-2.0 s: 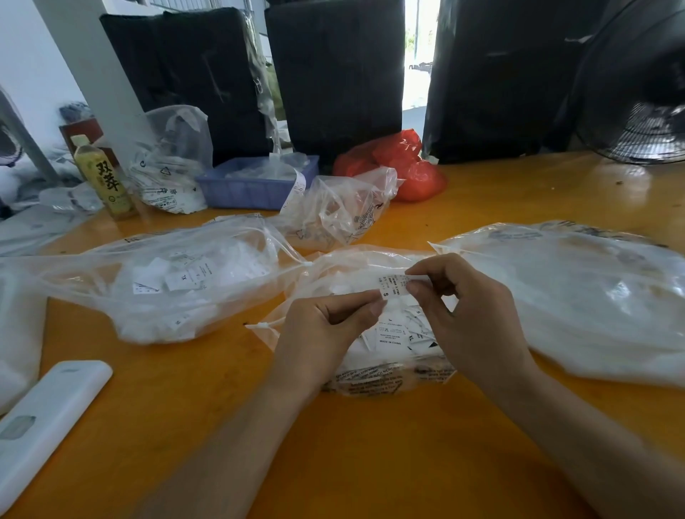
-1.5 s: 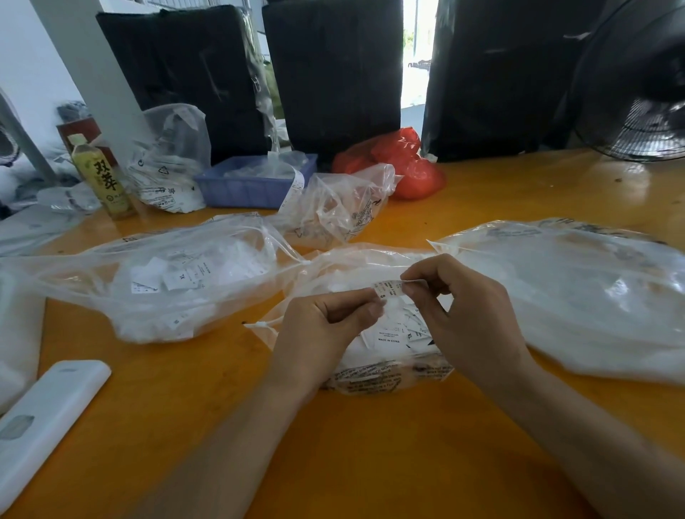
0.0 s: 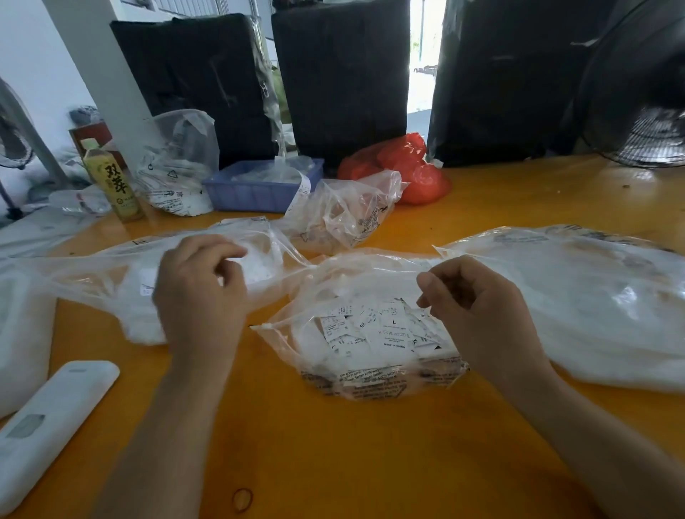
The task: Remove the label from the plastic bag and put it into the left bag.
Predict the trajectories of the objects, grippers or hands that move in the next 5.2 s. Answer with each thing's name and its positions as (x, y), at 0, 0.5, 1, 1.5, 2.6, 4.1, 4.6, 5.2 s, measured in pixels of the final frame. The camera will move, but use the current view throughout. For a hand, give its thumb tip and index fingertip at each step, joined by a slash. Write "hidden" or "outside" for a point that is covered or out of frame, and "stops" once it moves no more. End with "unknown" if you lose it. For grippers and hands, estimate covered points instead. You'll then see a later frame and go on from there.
white printed label: (231, 268) (251, 275) hidden hidden hidden hidden hidden hidden
white printed size L label: hidden hidden hidden hidden (396, 312) (400, 284) (408, 282) (446, 272)
small clear plastic sleeve: hidden hidden hidden hidden (398, 301) (398, 286) (400, 288) (420, 280)
left hand: (215, 258)/(236, 248) (259, 255)/(259, 260) (393, 343)/(396, 302) (391, 318)/(396, 295) (391, 304)/(385, 296) (358, 289)/(370, 287) (364, 294)/(370, 291) (369, 299)/(374, 290)
right hand: (423, 275)/(424, 285) (531, 265)/(532, 292) (544, 272)/(550, 289) (447, 262)/(449, 294) (409, 289)/(402, 306) (431, 266)/(425, 278) (424, 285)/(429, 281) (431, 277)/(437, 263)

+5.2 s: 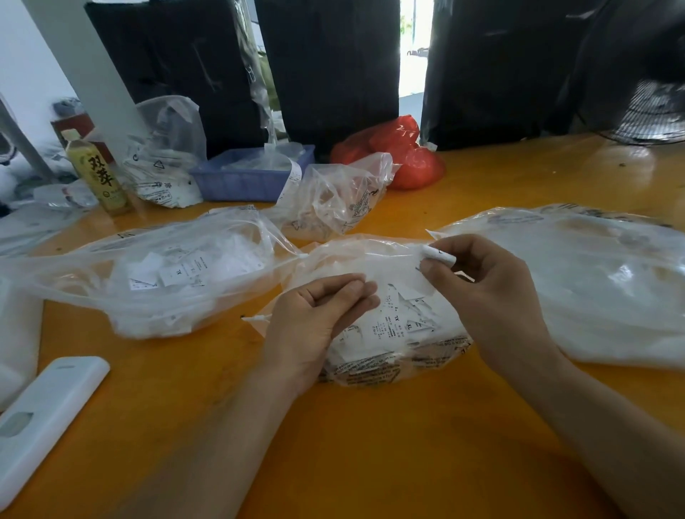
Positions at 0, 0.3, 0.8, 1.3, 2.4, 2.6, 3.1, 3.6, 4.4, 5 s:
white printed size L label: (439, 255) (428, 261) (408, 270) (405, 277) (408, 271) (406, 274) (395, 285) (394, 293) (383, 300) (192, 274)
small clear plastic sleeve: (412, 264) (407, 266) (395, 274) (395, 280) (395, 274) (395, 277) (399, 283) (404, 284) (395, 285) (483, 264)
left hand: (360, 285)/(365, 276) (367, 294)/(369, 279) (380, 300)/(378, 281) (375, 298)/(374, 281) (377, 295)/(369, 280) (379, 300)/(373, 280) (378, 299)/(371, 279) (376, 298)/(373, 282) (367, 297)/(367, 269) (202, 288)/(195, 292)
right hand: (424, 261)/(429, 246) (420, 264)/(435, 218) (417, 264)/(418, 251) (411, 273)/(408, 260) (418, 262)/(419, 250) (414, 267)/(415, 256) (414, 275)/(409, 265) (412, 272)/(416, 251) (400, 286)/(401, 267) (489, 248)/(489, 259)

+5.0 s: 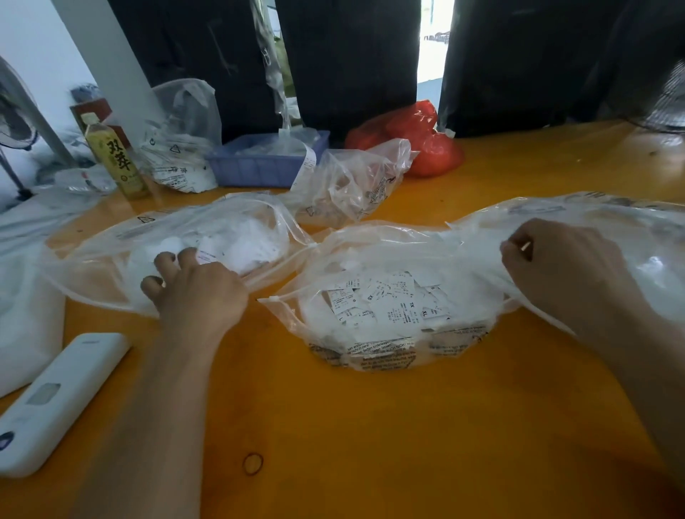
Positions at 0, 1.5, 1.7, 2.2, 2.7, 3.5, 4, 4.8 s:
white printed size XL label: hidden (409, 295) (408, 287) hidden hidden (427, 291) (426, 270) (429, 249)
small clear plastic sleeve: hidden (407, 285) (407, 274) (406, 280) (405, 276) (384, 271) (389, 267) (398, 265)
left hand: (218, 270)/(211, 274) (407, 293)/(401, 281) (400, 293)/(402, 285) (396, 284)/(399, 282) (392, 277)/(391, 272) (368, 266)/(365, 259) (369, 267)/(368, 257) (382, 277)/(388, 265)
right hand: (510, 235)/(510, 247) (416, 260)/(402, 279) (428, 248)/(405, 264) (423, 260)/(419, 283) (419, 263)/(422, 278) (414, 294)/(417, 281) (431, 260)/(428, 267) (442, 243)/(440, 247)

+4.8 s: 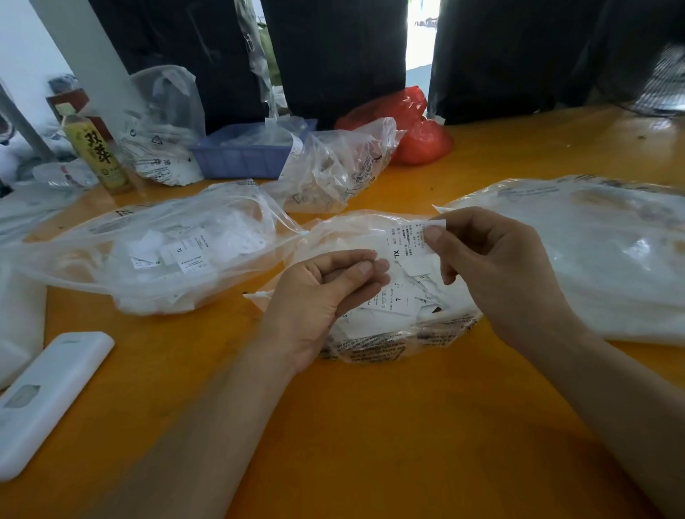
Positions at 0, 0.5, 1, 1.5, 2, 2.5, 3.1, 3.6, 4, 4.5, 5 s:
white printed size XL label: (415, 238) (404, 247) (399, 253) (401, 250) (416, 268) (396, 272) (420, 232) (404, 243) (398, 250) (387, 276) (378, 266)
left hand: (368, 267)/(375, 255) (374, 273)/(380, 257) (375, 273)/(379, 255) (379, 273)/(383, 258) (361, 246)/(359, 236) (389, 273)/(382, 259) (369, 269)/(363, 250) (367, 261)/(370, 253) (374, 269)/(372, 258) (382, 271)/(374, 257) (375, 262)/(367, 248)
right hand: (429, 231)/(426, 235) (420, 240)/(421, 234) (415, 248)/(413, 240) (419, 243)/(416, 236) (423, 248)/(403, 253) (402, 254)/(408, 272) (430, 233)/(443, 194) (418, 243)/(425, 237) (414, 248)/(421, 242) (397, 269)/(400, 251) (400, 259)/(404, 256)

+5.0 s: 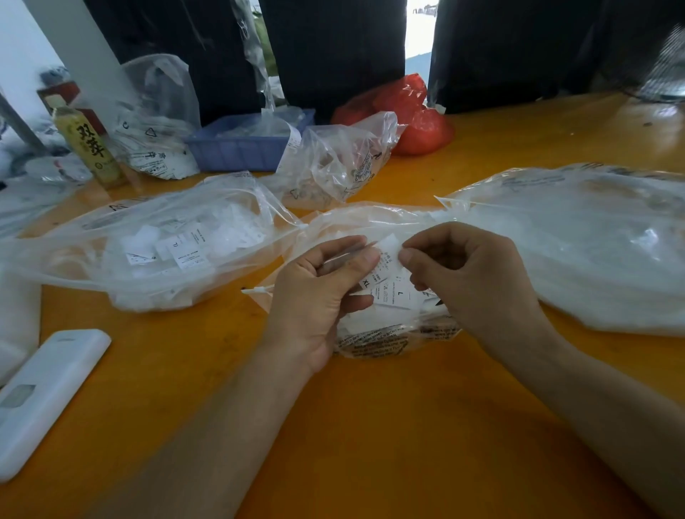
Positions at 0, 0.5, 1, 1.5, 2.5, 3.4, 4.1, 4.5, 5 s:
white printed size XL label: (380, 259) (371, 261) (228, 225) (215, 238) (186, 264) stops
white printed size L label: (394, 293) (394, 293) (394, 293) (394, 293) (394, 293) (394, 293) (393, 270) (442, 224) (449, 217)
small clear plastic sleeve: (393, 250) (396, 249) (473, 208) hidden hidden hidden hidden hidden hidden
small clear plastic sleeve: hidden hidden hidden hidden (403, 269) (390, 264) (374, 250) (385, 247) (394, 246)
left hand: (376, 255)/(368, 241) (380, 252)/(373, 234) (220, 233)/(230, 212) (247, 229)/(221, 225) (387, 263)/(401, 264) (378, 259)/(380, 256) (362, 244)/(365, 242) (369, 257)/(367, 243) (375, 257)/(381, 247)
right hand: (402, 252)/(407, 249) (402, 253)/(409, 244) (484, 199)/(481, 202) (554, 246)/(557, 250) (410, 253)/(403, 239) (399, 257)/(405, 269) (406, 276)/(412, 275) (426, 239)/(428, 236) (431, 227)/(434, 219)

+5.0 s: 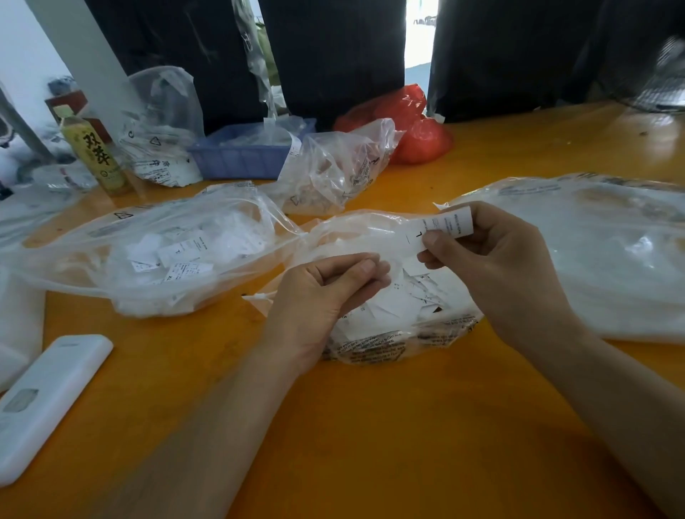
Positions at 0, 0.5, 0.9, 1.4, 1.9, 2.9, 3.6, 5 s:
white printed size L label: (442, 227) (427, 249) (432, 248) (424, 256) (414, 264) (386, 282) (260, 206) (173, 254)
small clear plastic sleeve: (392, 254) (396, 256) (401, 260) (396, 261) (398, 264) (401, 264) (455, 226) hidden
left hand: (373, 265)/(379, 255) (377, 264)/(382, 257) (382, 271)/(389, 262) (371, 267)/(380, 259) (378, 271)/(384, 261) (378, 268)/(377, 260) (245, 219)/(257, 203) (406, 283)/(399, 260)
right hand: (428, 235)/(431, 227) (413, 251)/(416, 244) (414, 249)/(417, 242) (409, 259)/(411, 254) (416, 248)/(408, 247) (407, 254)/(411, 257) (466, 216)/(463, 227) (407, 254)/(399, 265)

